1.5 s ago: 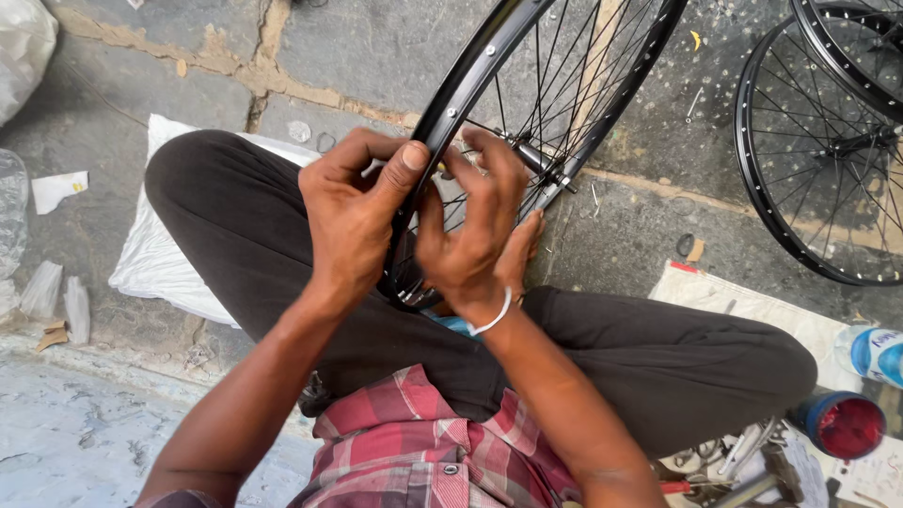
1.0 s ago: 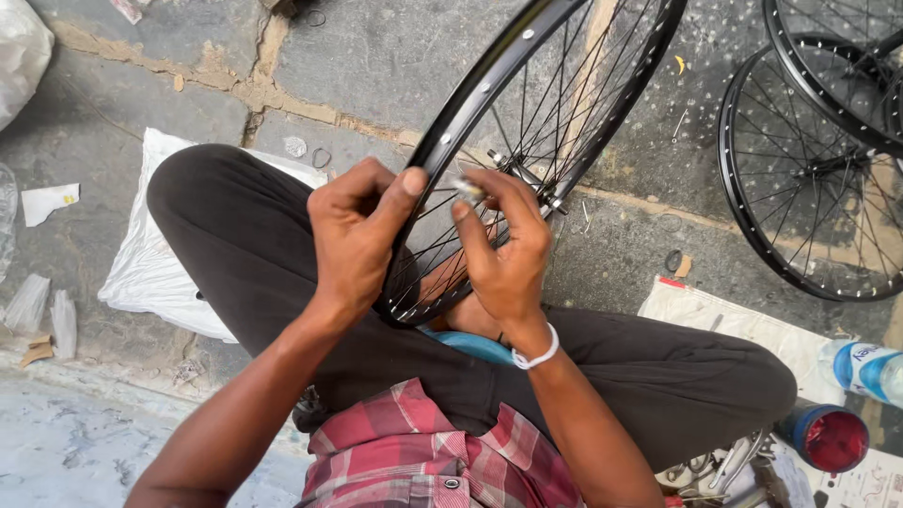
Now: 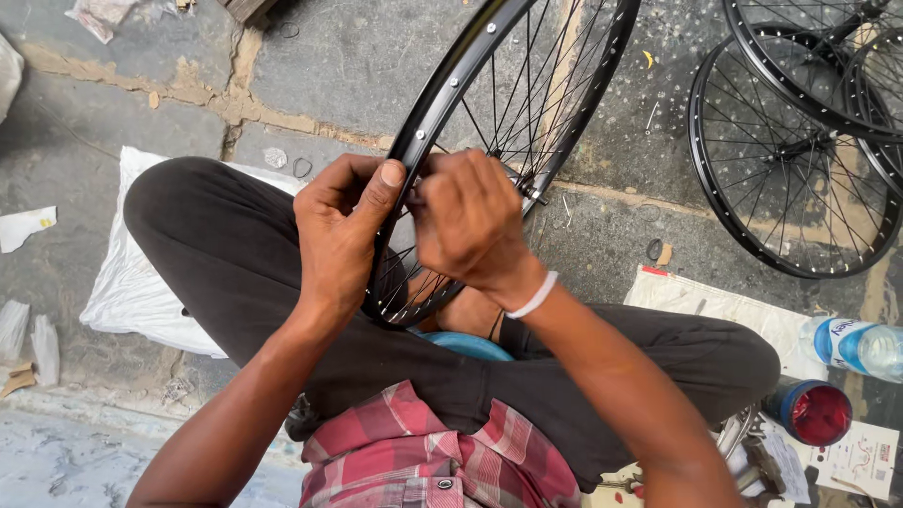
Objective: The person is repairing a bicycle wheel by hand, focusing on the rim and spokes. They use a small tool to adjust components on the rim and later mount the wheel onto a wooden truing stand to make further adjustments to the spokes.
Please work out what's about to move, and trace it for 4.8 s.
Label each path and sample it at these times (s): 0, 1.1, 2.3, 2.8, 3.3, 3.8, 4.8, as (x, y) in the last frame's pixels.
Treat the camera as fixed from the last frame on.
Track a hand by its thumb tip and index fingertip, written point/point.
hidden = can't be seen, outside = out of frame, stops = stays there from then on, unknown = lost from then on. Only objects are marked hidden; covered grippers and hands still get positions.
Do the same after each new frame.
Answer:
black spoked bicycle wheel: (505, 152) (501, 164) (515, 164) (509, 162) (515, 161) (501, 173) (516, 159)
small round metal spoke wrench: (416, 195) (440, 179) (418, 191) (422, 188) (426, 186) (411, 179) (431, 197)
left hand: (393, 174)/(401, 183) (378, 120)/(373, 175) (382, 178)/(384, 170) (390, 178)/(398, 178) (393, 180)/(402, 187) (373, 114)/(378, 162) (401, 183)/(412, 202)
right hand: (431, 190)/(437, 190) (434, 205)/(451, 188) (407, 186)/(420, 179) (419, 182)/(428, 171) (425, 222)/(410, 164) (411, 205)/(412, 195) (429, 220)/(445, 202)

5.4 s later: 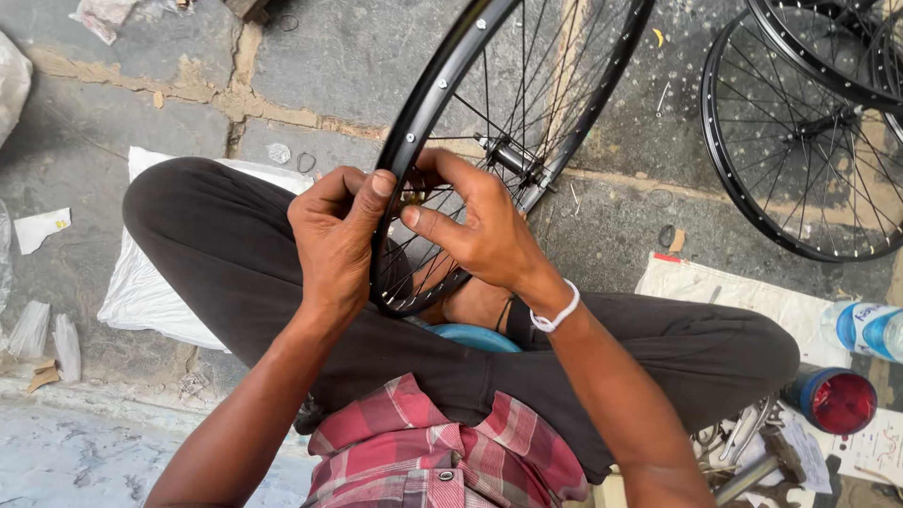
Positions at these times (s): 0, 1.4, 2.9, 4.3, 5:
small round metal spoke wrench: (412, 196) (408, 199) (404, 188) (445, 170) (420, 197)
left hand: (383, 170)/(385, 207) (397, 128)/(383, 183) (386, 169)/(400, 171) (394, 118)/(373, 178) (387, 191)/(391, 204)
right hand: (420, 226)/(414, 193) (412, 209)/(418, 191) (403, 192)/(420, 159) (443, 179)/(452, 159) (410, 230)/(402, 182)

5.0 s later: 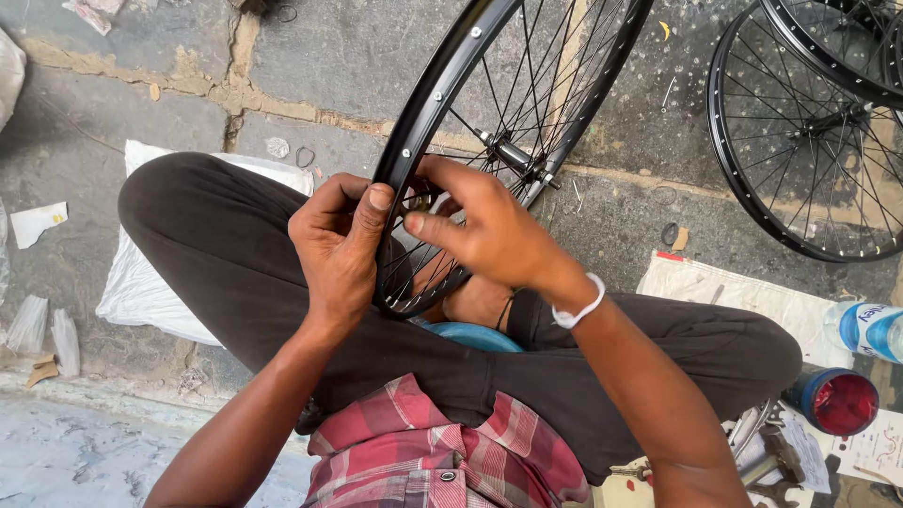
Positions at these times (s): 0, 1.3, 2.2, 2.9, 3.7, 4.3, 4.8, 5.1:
black spoked bicycle wheel: (511, 151) (508, 152) (519, 162) (517, 159) (507, 162) (517, 145) (488, 154) (476, 155)
small round metal spoke wrench: (416, 199) (408, 195) (423, 198) (401, 197) (414, 197) (419, 182) (424, 188) (392, 205)
left hand: (383, 193)/(387, 206) (382, 187)/(388, 199) (390, 178)/(406, 186) (377, 190)/(381, 192) (390, 189)/(399, 195) (382, 177)/(398, 176) (372, 166)/(363, 211) (363, 175)/(373, 197)
right hand: (406, 232)/(399, 184) (430, 205)/(434, 196) (400, 211)/(422, 179) (407, 223)/(407, 177) (409, 224)/(418, 194) (401, 198)/(418, 167) (424, 210)/(426, 170) (388, 227)/(374, 182)

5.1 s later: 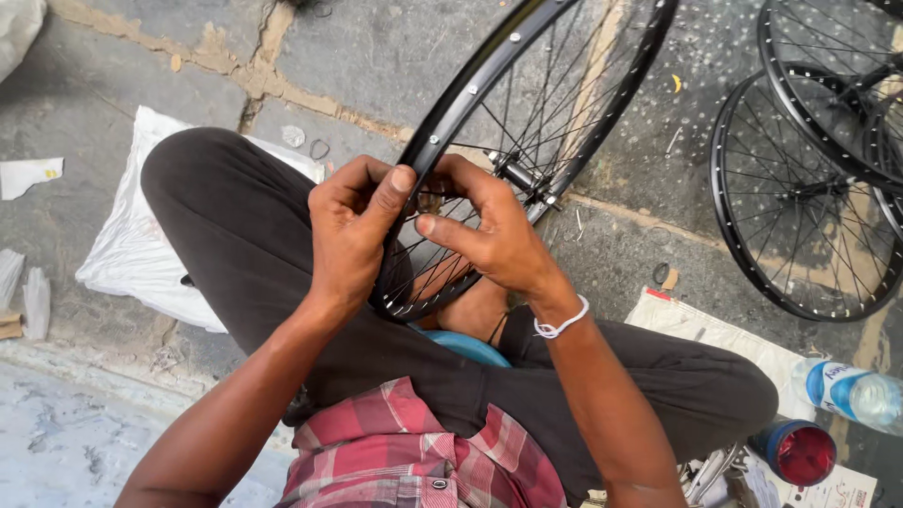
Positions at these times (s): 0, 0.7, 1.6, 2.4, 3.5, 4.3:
black spoked bicycle wheel: (518, 164) (541, 160) (540, 148) (556, 156) (545, 160) (543, 163)
small round metal spoke wrench: (426, 202) (449, 188) (451, 198) (470, 159) (434, 168) (483, 175)
left hand: (406, 169)/(408, 192) (420, 165)/(432, 183) (416, 181)/(408, 204) (415, 166)/(407, 190) (417, 152)/(429, 158) (430, 163)/(409, 199)
right hand: (421, 223)/(410, 176) (437, 218)/(456, 185) (451, 216)/(416, 195) (460, 183)/(476, 153) (429, 185)/(442, 182) (472, 194)/(492, 160)

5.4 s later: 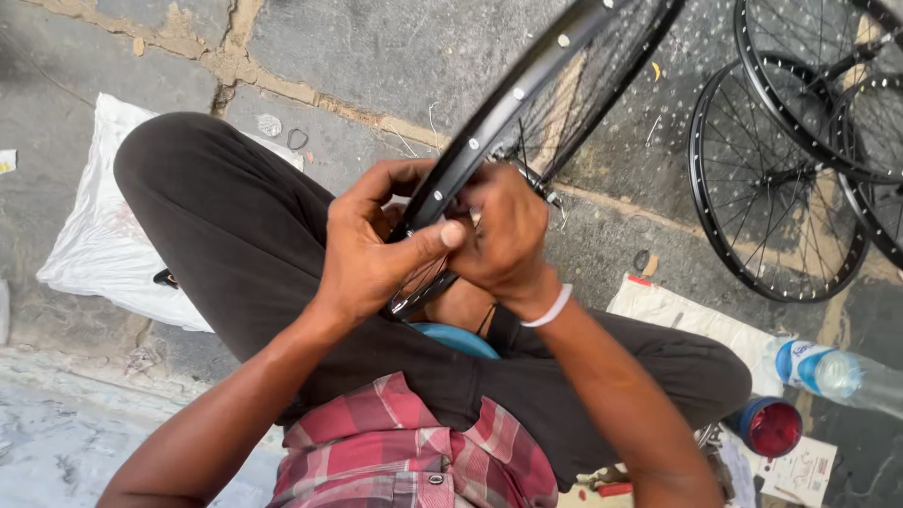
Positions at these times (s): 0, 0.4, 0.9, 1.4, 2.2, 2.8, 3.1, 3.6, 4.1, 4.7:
black spoked bicycle wheel: (533, 148) (533, 137) (532, 126) (526, 134) (546, 160) (542, 168) (527, 125) (535, 151) (550, 156) (554, 154)
small round metal spoke wrench: (470, 212) (474, 208) (479, 202) (486, 184) (439, 189) (450, 196) (457, 195) (468, 193) (479, 192) (474, 202)
left hand: (452, 236)/(438, 179) (463, 231)/(453, 184) (468, 227)/(455, 170) (464, 205)/(450, 150) (438, 221)/(414, 163) (450, 227)/(446, 170) (466, 249)/(442, 213) (479, 230)/(456, 149) (460, 227)/(445, 155) (456, 230)/(444, 201)
right hand: (444, 202)/(465, 190) (468, 210)/(480, 164) (457, 206)/(484, 179) (477, 195)/(492, 168) (442, 222)/(439, 160) (451, 213)/(456, 178) (474, 233)/(446, 182) (471, 218)/(479, 200) (487, 186)/(483, 168) (469, 220)/(455, 175)

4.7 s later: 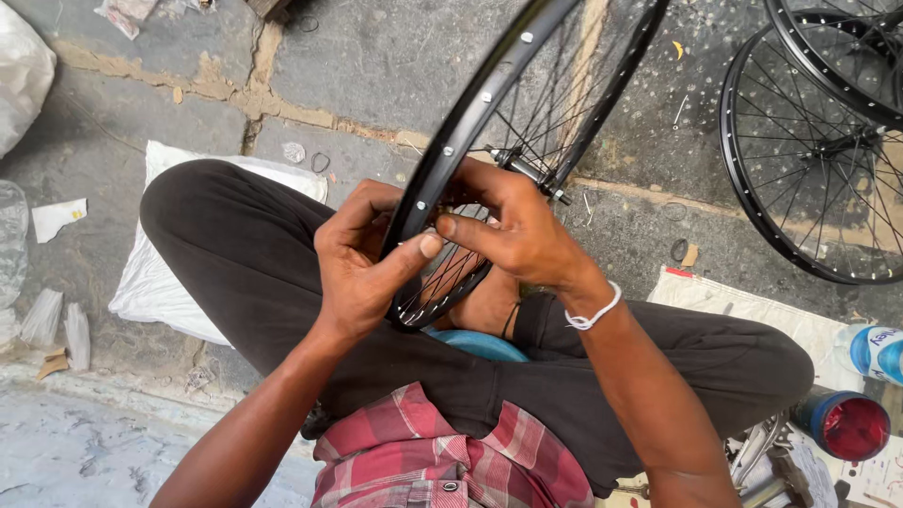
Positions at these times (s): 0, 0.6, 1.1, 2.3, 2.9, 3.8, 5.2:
black spoked bicycle wheel: (522, 152) (508, 143) (509, 121) (491, 135) (496, 135) stops
small round metal spoke wrench: (449, 209) (450, 208) (467, 210) hidden (436, 183) (467, 192) (471, 193)
left hand: (430, 239)/(417, 211) (440, 225)/(428, 194) (449, 243)/(436, 188) (429, 247)/(398, 190) (423, 208)/(399, 173) (439, 235)/(396, 148) (452, 233)/(431, 186)
right hand: (443, 227)/(428, 184) (447, 226)/(451, 167) (450, 218)/(476, 177) (462, 237)/(445, 170) (423, 196)/(454, 172) (455, 206)/(462, 153) (462, 217)/(449, 163)

